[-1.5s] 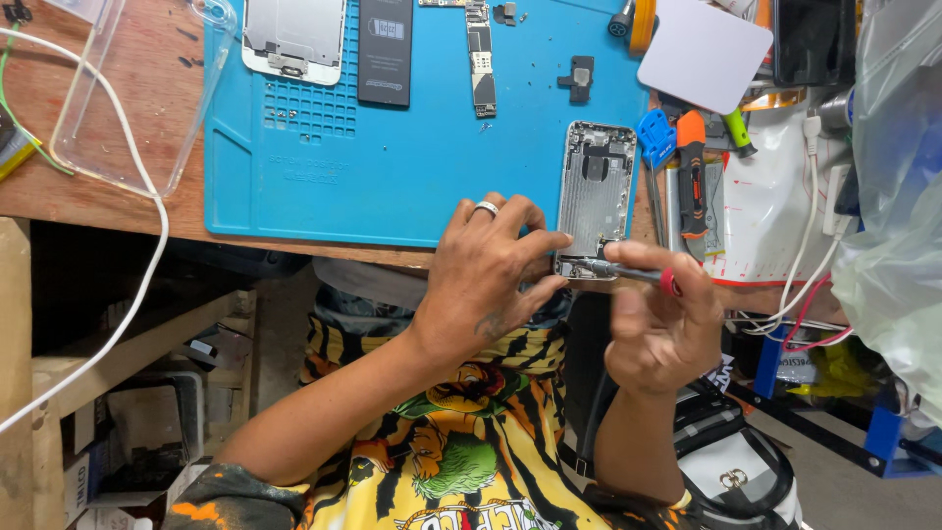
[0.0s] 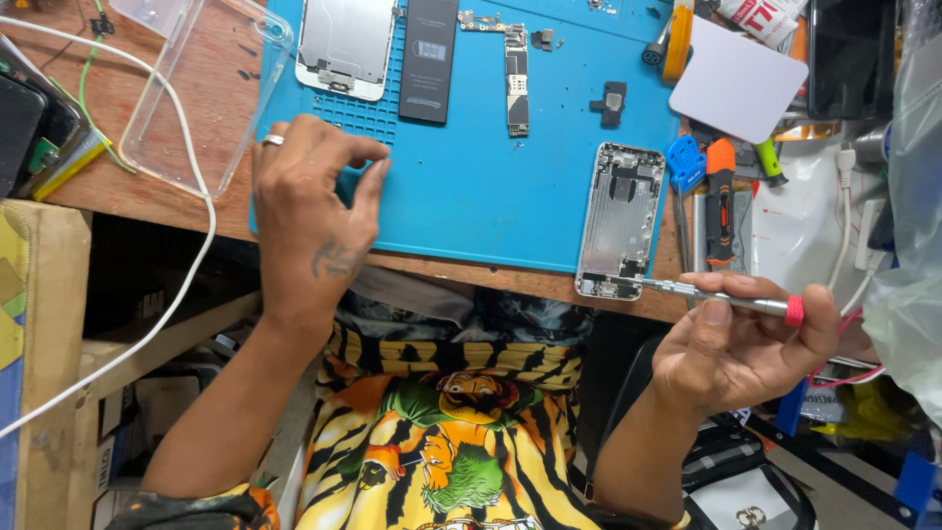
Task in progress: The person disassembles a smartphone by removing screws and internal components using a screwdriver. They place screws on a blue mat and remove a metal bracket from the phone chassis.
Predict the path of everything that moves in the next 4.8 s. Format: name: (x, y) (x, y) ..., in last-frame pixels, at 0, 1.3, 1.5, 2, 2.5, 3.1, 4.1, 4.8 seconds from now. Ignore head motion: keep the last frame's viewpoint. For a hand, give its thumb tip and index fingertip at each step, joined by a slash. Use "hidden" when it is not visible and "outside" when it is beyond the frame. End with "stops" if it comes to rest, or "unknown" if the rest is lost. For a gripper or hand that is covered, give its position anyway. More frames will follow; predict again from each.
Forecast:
silver precision screwdriver with red cap: (724, 299) (756, 307) (762, 310) (743, 309) (731, 302) stops
small black rectangular phone component: (593, 277) (593, 277) (593, 277) (592, 279) (590, 280) (598, 273) (413, 179) (412, 173)
left hand: (389, 166)/(383, 160) (412, 166)/(416, 151) (559, 273)/(563, 255) (596, 299)/(596, 269) (596, 294)/(592, 272) (604, 274)/(598, 265) (411, 190)/(404, 170) (403, 179)/(401, 164)
right hand: (718, 302)/(821, 292) (754, 309)/(862, 303) (769, 313)/(875, 306) (750, 312)/(840, 301) (738, 308)/(828, 293) (730, 304)/(806, 291) (741, 309)/(821, 294) (740, 309)/(816, 295)

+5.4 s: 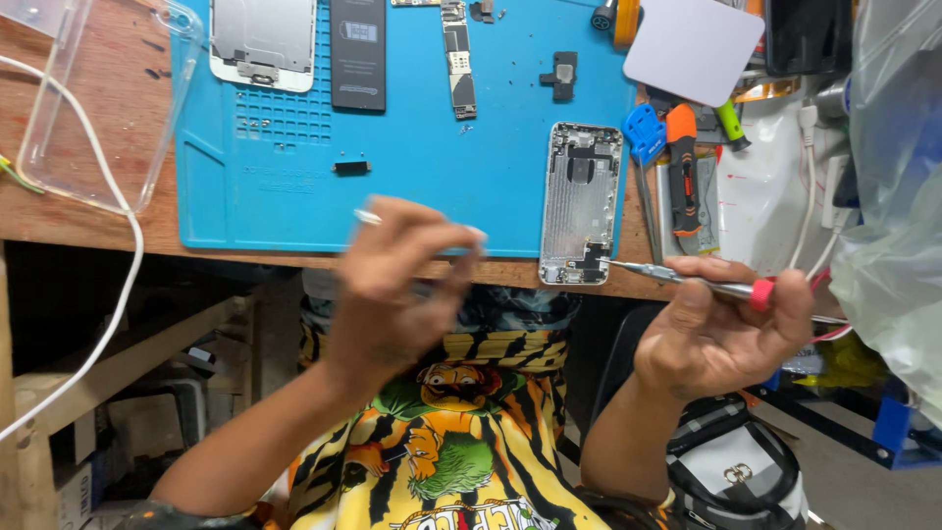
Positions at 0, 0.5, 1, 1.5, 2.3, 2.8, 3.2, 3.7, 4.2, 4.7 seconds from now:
silver precision screwdriver with red cap: (699, 281) (667, 283) (639, 287) (625, 285) (602, 281) (595, 274) (598, 282) (604, 288) (612, 282) (611, 285)
left hand: (472, 260)/(464, 246) (558, 289)/(551, 253) (559, 284)/(548, 244) (555, 285)/(547, 237) (555, 284)/(547, 241) stops
right hand: (698, 282)/(803, 272) (667, 287)/(754, 274) (633, 290)/(707, 279) (617, 288)/(686, 271) (590, 285)/(650, 280) (599, 281)/(651, 253) (599, 300)/(651, 274) (606, 298)/(657, 279) (618, 302)/(680, 276) (596, 290)/(670, 275)

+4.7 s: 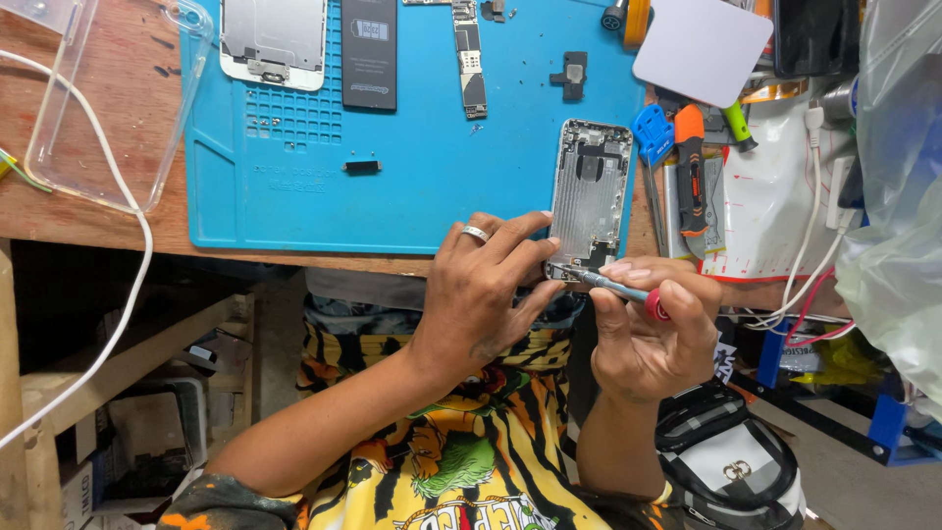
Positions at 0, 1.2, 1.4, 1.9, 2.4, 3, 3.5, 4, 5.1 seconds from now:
silver precision screwdriver with red cap: (615, 287) (651, 293) (651, 295) (657, 295) (654, 293) (646, 290) (635, 286) (627, 288) (617, 285)
tiny screw: hidden (489, 243) (418, 180) (401, 166) (394, 166) stops
left hand: (555, 287)/(548, 246) (490, 250)/(477, 246) (419, 190)/(411, 181) (402, 179)/(396, 164) (395, 181)/(392, 158) (558, 297)/(556, 255) (559, 288)/(555, 255) (561, 285)/(556, 256) (559, 280)/(553, 253)
right hand: (600, 292)/(675, 278) (637, 303)/(743, 288) (640, 303)/(743, 286) (646, 303)/(750, 286) (645, 301)/(741, 283) (639, 293)/(721, 285) (627, 291)/(701, 278) (612, 287)/(682, 284) (602, 282)/(636, 268)

